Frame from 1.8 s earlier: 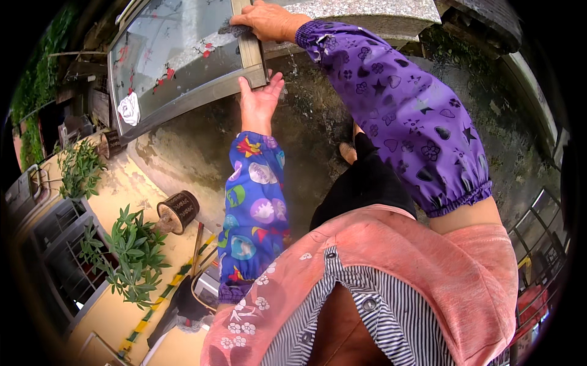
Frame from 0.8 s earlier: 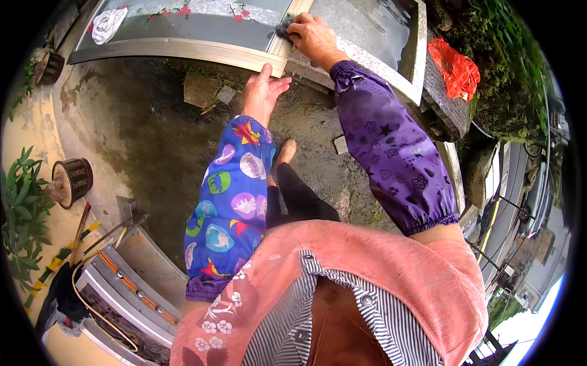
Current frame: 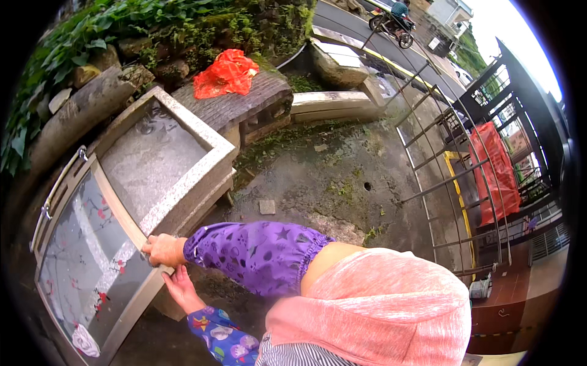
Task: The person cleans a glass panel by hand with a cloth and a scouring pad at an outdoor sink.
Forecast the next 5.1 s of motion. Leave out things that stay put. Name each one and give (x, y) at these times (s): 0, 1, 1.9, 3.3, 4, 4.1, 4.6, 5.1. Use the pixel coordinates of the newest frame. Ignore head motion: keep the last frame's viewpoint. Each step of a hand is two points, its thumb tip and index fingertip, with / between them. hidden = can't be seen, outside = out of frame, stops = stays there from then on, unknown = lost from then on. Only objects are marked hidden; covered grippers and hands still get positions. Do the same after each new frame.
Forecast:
grey steel wool scouring pad: (147, 255) (148, 246) (156, 247) (163, 275) (144, 280) (146, 281) (164, 285) (135, 317)
left hand: (165, 269)/(174, 261) (170, 270)/(176, 267) (167, 267)/(177, 254) (159, 287)/(170, 260) (153, 294)/(161, 272) (155, 297)/(160, 276) (159, 306)/(158, 284) (163, 302)/(162, 280)
right hand: (167, 257)/(163, 259) (161, 250)/(159, 251) (167, 245)/(167, 244) (176, 271)/(173, 271) (156, 272)/(153, 273) (160, 271)/(157, 272) (170, 274)/(167, 275) (144, 308)/(143, 309)

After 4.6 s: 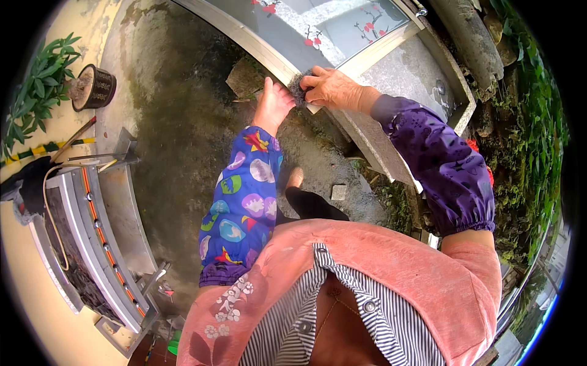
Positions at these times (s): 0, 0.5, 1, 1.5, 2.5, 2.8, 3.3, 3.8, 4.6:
grey steel wool scouring pad: (297, 89) (249, 43) (245, 33) (421, 112) (374, 45) (346, 63) (372, 49) (393, 34) (374, 37)
left hand: (265, 75)/(289, 76) (270, 80)/(295, 82) (307, 95)/(309, 91) (305, 91)/(311, 91) (314, 96)/(316, 95) (313, 96)/(314, 95) (317, 101)/(319, 103) (341, 88)/(346, 67) (336, 100)/(346, 71)
right hand: (311, 98)/(311, 95) (262, 56)/(260, 54) (256, 48)/(254, 46) (413, 112)/(416, 109) (368, 57)/(368, 55) (354, 70)/(353, 68) (371, 61)/(373, 60) (386, 43)/(386, 41) (377, 51)/(376, 48)

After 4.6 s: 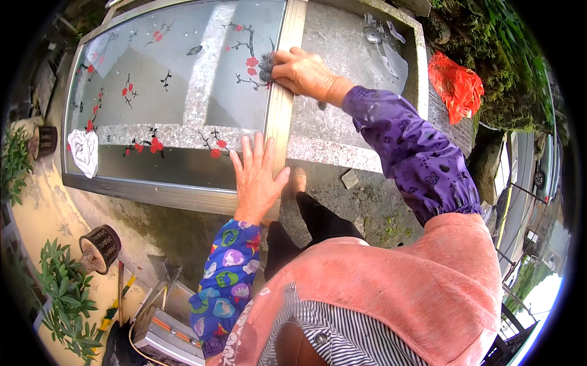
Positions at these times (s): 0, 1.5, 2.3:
grey steel wool scouring pad: (267, 67) (287, 19) (283, 7)
right hand: (282, 79)/(279, 77) (296, 26)/(291, 23) (295, 17)/(293, 13)

